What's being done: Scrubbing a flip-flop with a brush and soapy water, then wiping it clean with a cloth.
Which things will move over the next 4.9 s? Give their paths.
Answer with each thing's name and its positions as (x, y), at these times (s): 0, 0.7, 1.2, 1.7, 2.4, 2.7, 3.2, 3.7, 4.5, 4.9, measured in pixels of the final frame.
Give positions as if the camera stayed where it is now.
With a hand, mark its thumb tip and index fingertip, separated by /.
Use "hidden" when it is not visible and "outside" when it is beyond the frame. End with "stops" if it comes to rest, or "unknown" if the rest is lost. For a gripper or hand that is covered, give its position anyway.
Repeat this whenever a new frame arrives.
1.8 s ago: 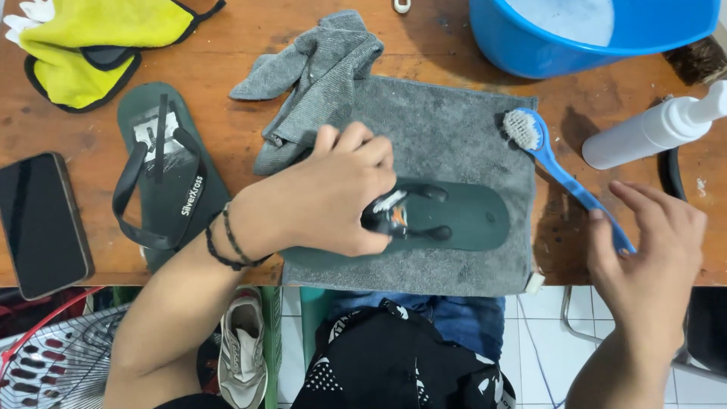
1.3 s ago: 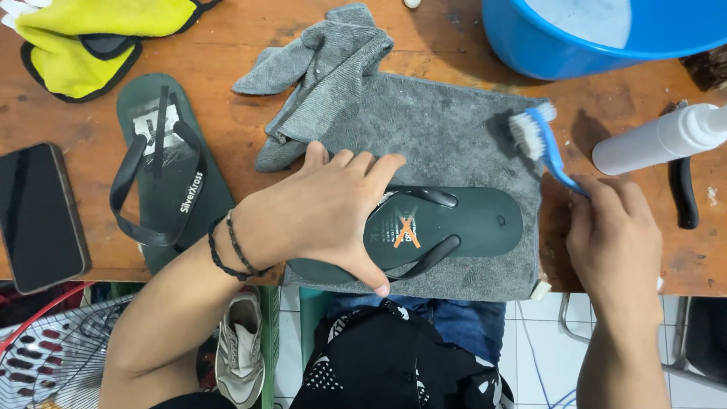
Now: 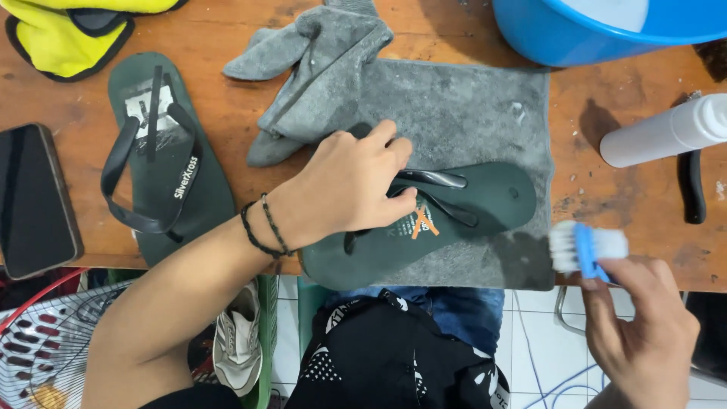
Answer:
dark green flip-flop with orange logo: (416, 217) (426, 207) stops
blue long-handled scrub brush: (622, 284) (598, 259) (525, 236) (538, 257) (608, 269) (646, 264) (534, 248) (503, 274) (500, 281) (520, 275)
left hand: (413, 190)/(388, 169) (424, 189)/(390, 152) (420, 191)/(383, 157) (415, 195)/(381, 163) (436, 226)/(386, 169) (423, 277)/(370, 195) (389, 210)/(379, 167) (351, 287)/(364, 194) (357, 277)/(358, 188) (356, 275)/(359, 188)
right hand: (592, 275)/(601, 260) (568, 263)/(567, 246) (478, 235)/(435, 224) (493, 256)/(455, 239) (566, 265)/(532, 254) (603, 253)/(578, 246) (483, 241)/(444, 225) (484, 270)/(446, 229) (492, 288)/(468, 252) (509, 270)/(485, 244)

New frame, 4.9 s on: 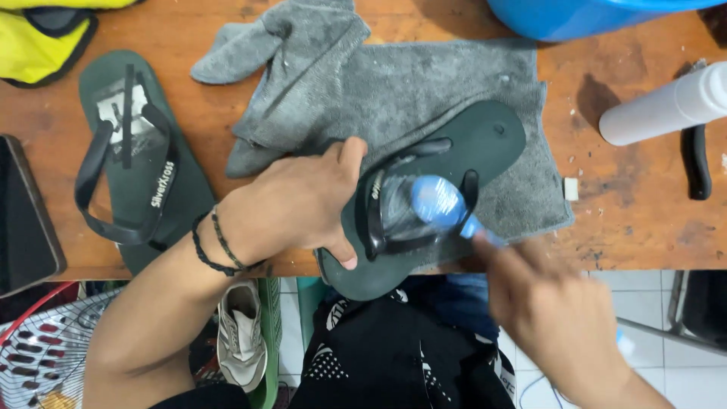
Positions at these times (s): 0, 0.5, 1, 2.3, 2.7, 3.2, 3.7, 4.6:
blue long-handled scrub brush: (517, 267) (487, 255) (489, 249) (522, 242) (480, 287) (508, 270) (524, 251) (492, 293)
right hand: (506, 261)/(480, 236) (472, 260)/(459, 233) (490, 253)/(465, 234) (495, 227)/(497, 232) (460, 299)/(443, 265) (491, 273)/(472, 252) (495, 245)/(511, 264) (459, 293)/(467, 287)

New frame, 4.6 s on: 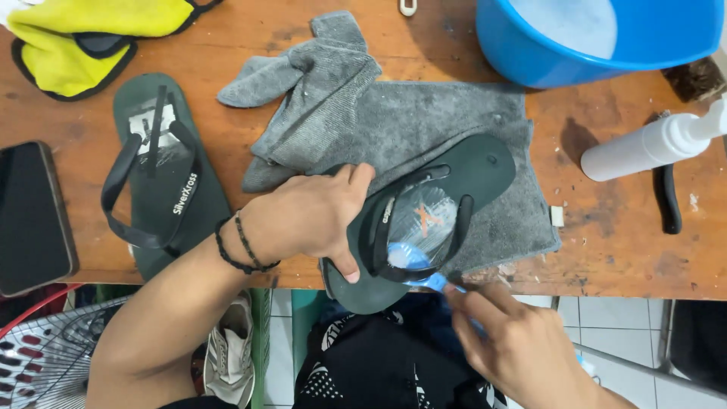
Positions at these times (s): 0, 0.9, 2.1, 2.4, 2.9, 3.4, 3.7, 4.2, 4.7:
blue long-handled scrub brush: (486, 309) (509, 272) (488, 269) (492, 268) (481, 267) (486, 289) (466, 290) (507, 271) (482, 264)
right hand: (455, 309)/(462, 303) (467, 265)/(493, 283) (464, 259)/(475, 271) (471, 258)/(477, 274) (465, 257)/(469, 271) (453, 278)/(468, 293) (444, 279)/(447, 290) (478, 255)/(497, 278) (472, 258)/(473, 271)

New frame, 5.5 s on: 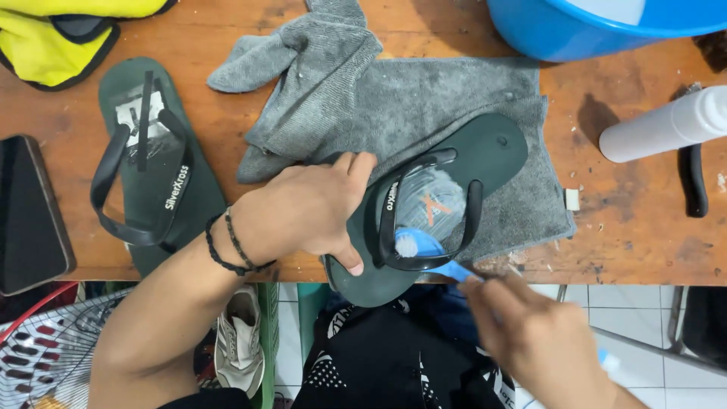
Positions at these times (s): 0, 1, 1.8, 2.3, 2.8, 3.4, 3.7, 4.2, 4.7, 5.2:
blue long-handled scrub brush: (500, 295) (518, 270) (524, 259) (521, 271) (495, 281) (514, 245) (512, 241) (512, 265) (498, 279) (523, 250)
left hand: (358, 279)/(358, 190) (359, 279)/(365, 177) (359, 277)/(359, 186) (359, 278)/(365, 180) (358, 278)/(362, 185) (359, 277)/(360, 188) (360, 276)/(362, 187) (357, 277)/(358, 191) stops
right hand: (468, 291)/(494, 312) (474, 265)/(503, 283) (496, 245)/(516, 268) (490, 260)/(510, 279) (465, 282)/(477, 281) (490, 232)/(509, 250) (491, 226)/(502, 236) (470, 242)/(495, 263) (448, 257)/(474, 279) (482, 229)/(500, 243)

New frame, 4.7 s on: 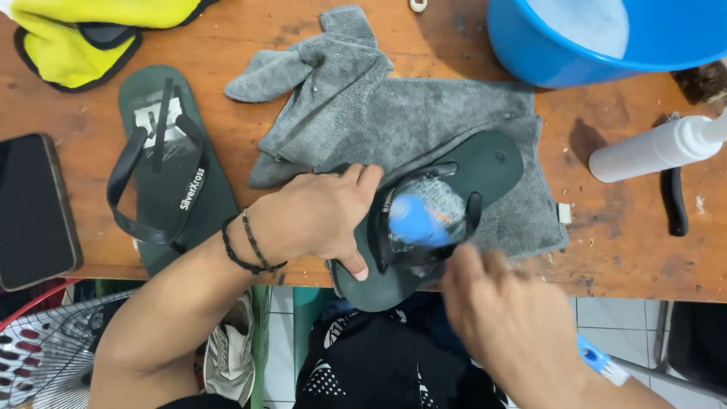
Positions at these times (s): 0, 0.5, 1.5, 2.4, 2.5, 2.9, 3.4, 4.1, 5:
blue long-handled scrub brush: (500, 286) (522, 260) (496, 275) (494, 294) (498, 298) (526, 276) (534, 272) (488, 286) (487, 284)
left hand: (361, 282)/(362, 202) (363, 281)/(364, 204) (363, 282)/(363, 202) (362, 284)/(363, 204) (364, 283)/(363, 202) (362, 282)/(362, 204) (365, 281)/(366, 198) (364, 282)/(371, 189) (362, 280)/(363, 199)
right hand: (452, 265)/(477, 286) (484, 240)/(501, 253) (462, 260)/(477, 273) (461, 284)/(477, 300) (464, 289)/(478, 300) (496, 262)/(507, 274) (503, 261)/(515, 270) (453, 281)/(469, 291) (441, 270)/(465, 282)

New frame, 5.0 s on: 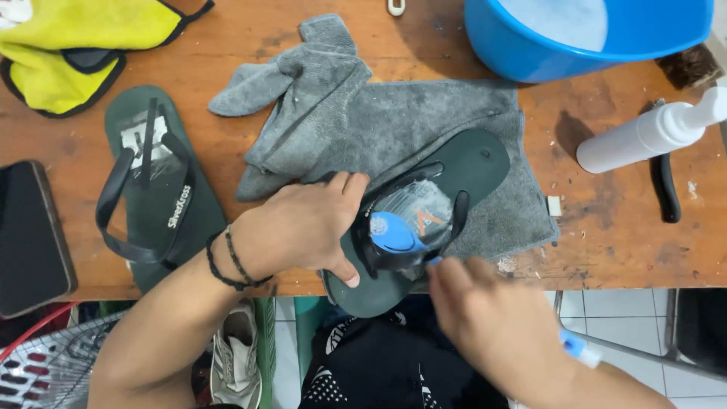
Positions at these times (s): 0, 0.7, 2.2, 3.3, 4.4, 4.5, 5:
dark green flip-flop with orange logo: (417, 222) (418, 223) (417, 222) (418, 222) (424, 235) (423, 233) (422, 212)
blue long-handled scrub brush: (477, 287) (513, 272) (505, 254) (488, 303) (535, 311) (542, 298) (522, 282)
left hand: (353, 289)/(351, 208) (357, 289)/(355, 204) (356, 288)/(359, 196) (355, 290)/(361, 189) (358, 288)/(356, 208) (357, 283)/(357, 201) (363, 270)/(360, 181)
right hand: (431, 275)/(456, 286) (480, 258)/(497, 266) (480, 238)/(495, 255) (458, 296)/(470, 292) (507, 318)/(499, 295) (509, 297)/(503, 271) (492, 274)/(491, 254)

